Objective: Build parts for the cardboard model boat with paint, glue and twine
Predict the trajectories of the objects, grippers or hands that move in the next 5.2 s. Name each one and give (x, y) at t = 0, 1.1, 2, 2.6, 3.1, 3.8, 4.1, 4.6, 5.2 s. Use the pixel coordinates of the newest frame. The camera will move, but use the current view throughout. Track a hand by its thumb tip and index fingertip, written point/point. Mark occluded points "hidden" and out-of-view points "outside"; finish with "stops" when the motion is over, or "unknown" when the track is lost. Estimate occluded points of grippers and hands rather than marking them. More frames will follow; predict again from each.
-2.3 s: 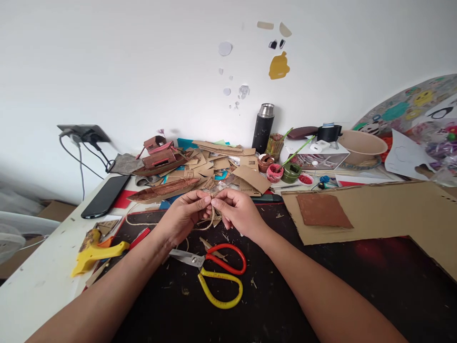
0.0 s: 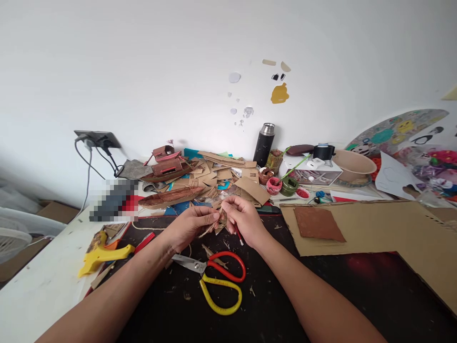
short piece of jute twine: (211, 225) (210, 227) (209, 226) (214, 223) (215, 226) (205, 222) (203, 226) (204, 227) (199, 223)
left hand: (223, 215)/(219, 222) (223, 217)/(215, 227) (210, 217)/(206, 223) (207, 226)/(208, 227) (208, 227)/(206, 230) (195, 223)/(194, 226) (194, 225)/(193, 228) (195, 226)/(194, 230) (209, 212)/(205, 210)

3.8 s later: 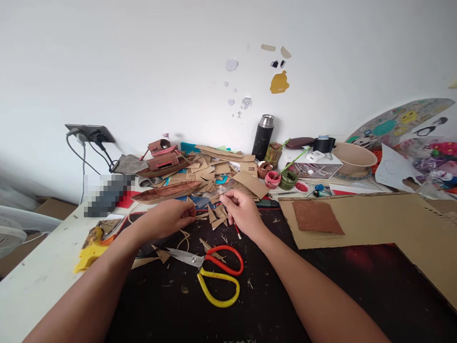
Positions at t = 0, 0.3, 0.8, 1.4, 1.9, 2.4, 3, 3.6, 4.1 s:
small clear plastic bag: hidden hidden hidden hidden hidden hidden (243, 158) (233, 152) (236, 156)
left hand: (192, 218)/(191, 220) (191, 220)/(191, 223) (192, 221)/(192, 225) (206, 206)/(202, 204) (240, 157)/(241, 152) (238, 165)/(239, 164) (238, 162)/(239, 162) (235, 137)/(236, 140) (243, 148)/(236, 148)
right hand: (218, 195)/(223, 203) (217, 196)/(222, 204) (217, 199)/(220, 206) (217, 200)/(218, 206) (217, 201)/(216, 204) (213, 206)/(215, 209) (212, 211)/(212, 213) (211, 214)/(212, 216) (210, 215)/(211, 217)

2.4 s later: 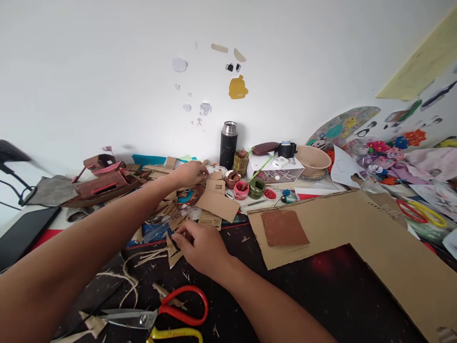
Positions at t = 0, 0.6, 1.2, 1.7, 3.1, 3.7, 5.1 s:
small clear plastic bag: hidden (211, 168) (199, 162) (202, 166) (192, 169) (189, 204) (187, 212)
left hand: (205, 176)/(207, 175) (206, 172)/(207, 172) (199, 146)/(201, 148) (209, 158)/(203, 157) (201, 161)/(195, 166) (188, 192)/(192, 196) (173, 214)/(180, 218)
right hand: (171, 237)/(175, 239) (170, 243)/(172, 244) (169, 246)/(172, 248) (168, 248)/(172, 249) (168, 249)/(172, 249) (200, 206)/(199, 213) (201, 203)/(204, 213)

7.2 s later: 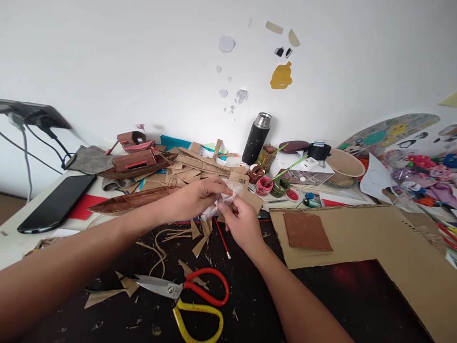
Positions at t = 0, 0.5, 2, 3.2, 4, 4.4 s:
small clear plastic bag: (221, 203) (221, 199) (215, 201) (211, 201) stops
left hand: (220, 196)/(233, 200) (214, 201)/(225, 198) (210, 202)/(210, 200) (204, 183)/(200, 183) (203, 188)/(203, 184) (209, 184)/(205, 186)
right hand: (219, 202)/(226, 214) (227, 197)/(230, 215) (218, 204)/(223, 222) (226, 195)/(228, 214) (223, 198)/(224, 211) (205, 219)/(213, 211)

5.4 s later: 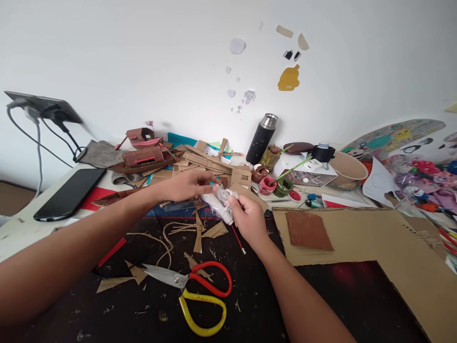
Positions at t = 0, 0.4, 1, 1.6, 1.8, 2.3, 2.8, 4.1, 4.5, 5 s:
small clear plastic bag: (221, 203) (223, 204) (217, 201) (211, 197) (217, 199) (217, 203) (212, 201) (207, 197) (206, 197) (214, 200)
white thread spool with red core: hidden hidden hidden hidden hidden hidden hidden (191, 165) (194, 167) (199, 195)
left hand: (218, 192)/(218, 189) (219, 206)/(216, 201) (219, 188)/(213, 189) (213, 177)/(210, 176) (215, 193)/(214, 196) (208, 208)/(214, 211) (197, 199)/(204, 199) (191, 161)/(193, 157) (196, 163)/(196, 158) (205, 193)/(202, 173)
right hand: (229, 196)/(235, 213) (227, 195)/(231, 212) (230, 192)/(231, 207) (216, 211)/(220, 207) (216, 211)/(222, 214) (222, 207)/(222, 211) (224, 206)/(224, 213) (223, 207)/(224, 214) (223, 207)/(223, 215) (228, 197)/(225, 202)

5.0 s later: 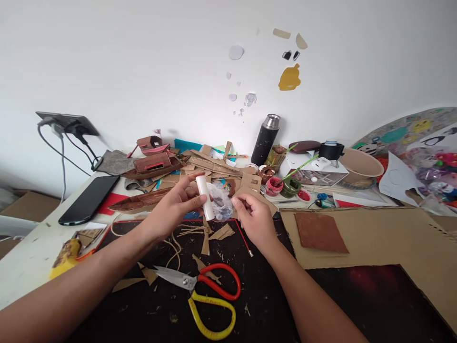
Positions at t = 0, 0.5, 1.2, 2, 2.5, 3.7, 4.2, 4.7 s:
small clear plastic bag: (220, 202) (220, 198) (215, 200) (211, 202) (211, 204) (212, 206) (221, 205) (212, 181)
white thread spool with red core: (205, 197) (209, 209) (210, 211) (208, 210) (214, 210) (238, 198) (244, 194) (242, 195)
left hand: (210, 195)/(207, 176) (211, 212)/(208, 182) (198, 211)/(199, 197) (195, 210)/(198, 193) (202, 221)/(201, 195) (206, 217)/(207, 192) (214, 207)/(218, 205) (222, 178)/(214, 180)
right hand: (233, 199)/(231, 204) (207, 227)/(211, 221) (211, 223)/(214, 223) (215, 213)/(218, 218) (220, 209)/(221, 213) (249, 190)/(254, 207) (260, 183)/(259, 203) (258, 184)/(256, 202)

